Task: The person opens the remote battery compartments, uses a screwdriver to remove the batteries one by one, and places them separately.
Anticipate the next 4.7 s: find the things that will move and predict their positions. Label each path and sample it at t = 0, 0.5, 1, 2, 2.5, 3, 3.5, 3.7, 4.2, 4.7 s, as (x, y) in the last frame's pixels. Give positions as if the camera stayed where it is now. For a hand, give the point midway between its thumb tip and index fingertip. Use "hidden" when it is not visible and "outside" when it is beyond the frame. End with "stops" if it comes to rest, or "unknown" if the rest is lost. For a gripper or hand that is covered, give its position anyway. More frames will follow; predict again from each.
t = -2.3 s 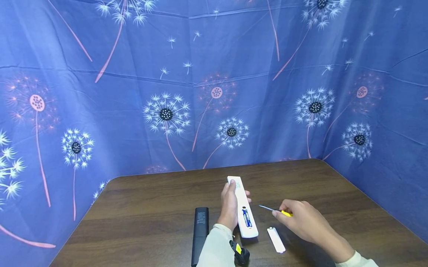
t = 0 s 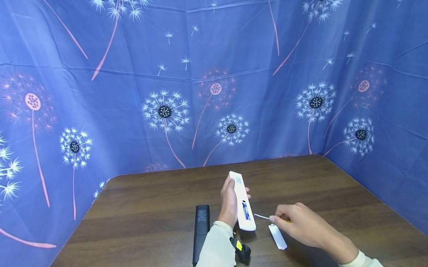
yellow-handled screwdriver: (280, 220) (277, 221) (277, 221) (273, 220) stops
left hand: (236, 177) (235, 177) (238, 181) (245, 180) stops
right hand: (279, 225) (277, 225) (275, 226) (269, 226) (269, 226) (270, 224) (268, 223) (269, 223) (269, 224) (270, 228)

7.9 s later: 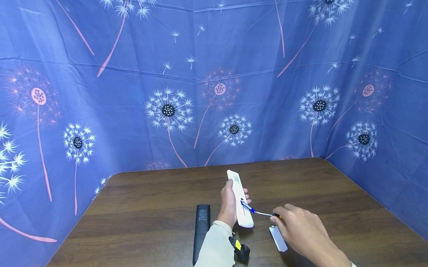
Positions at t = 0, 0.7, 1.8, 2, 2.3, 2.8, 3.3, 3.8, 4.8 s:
yellow-handled screwdriver: (278, 217) (279, 218) (280, 221) (280, 222) (279, 222) (280, 222) (278, 212) (271, 206) (267, 208)
blue battery: (248, 207) (249, 208) (253, 211) (260, 220) (263, 229) stops
right hand: (278, 221) (278, 224) (278, 227) (278, 229) (279, 229) (279, 228) (277, 216) (269, 208) (265, 211)

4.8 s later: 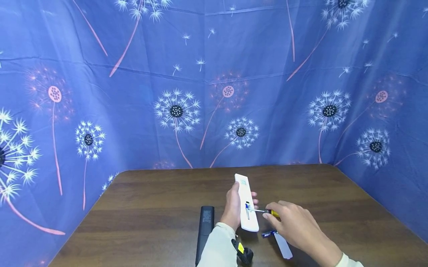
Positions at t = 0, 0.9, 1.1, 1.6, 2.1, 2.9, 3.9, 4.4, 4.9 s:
yellow-handled screwdriver: (273, 213) (271, 207) (272, 207) (271, 206) (270, 204) (269, 204) (270, 207) stops
right hand: (270, 215) (268, 208) (268, 207) (269, 208) (268, 207) (266, 207) (268, 210) stops

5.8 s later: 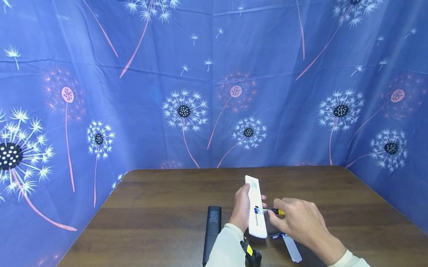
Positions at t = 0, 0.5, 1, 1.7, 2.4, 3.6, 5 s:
yellow-handled screwdriver: (280, 211) (280, 213) (277, 215) (276, 208) (279, 204) (282, 207) (294, 215)
right hand: (279, 216) (280, 216) (277, 220) (275, 210) (273, 208) (279, 209) (290, 219)

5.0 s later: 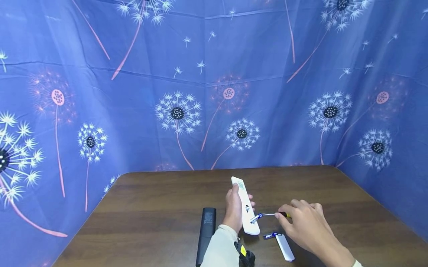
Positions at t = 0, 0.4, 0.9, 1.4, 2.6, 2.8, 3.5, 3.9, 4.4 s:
blue battery: (257, 218) (257, 219) (258, 219) (262, 233) (275, 239) stops

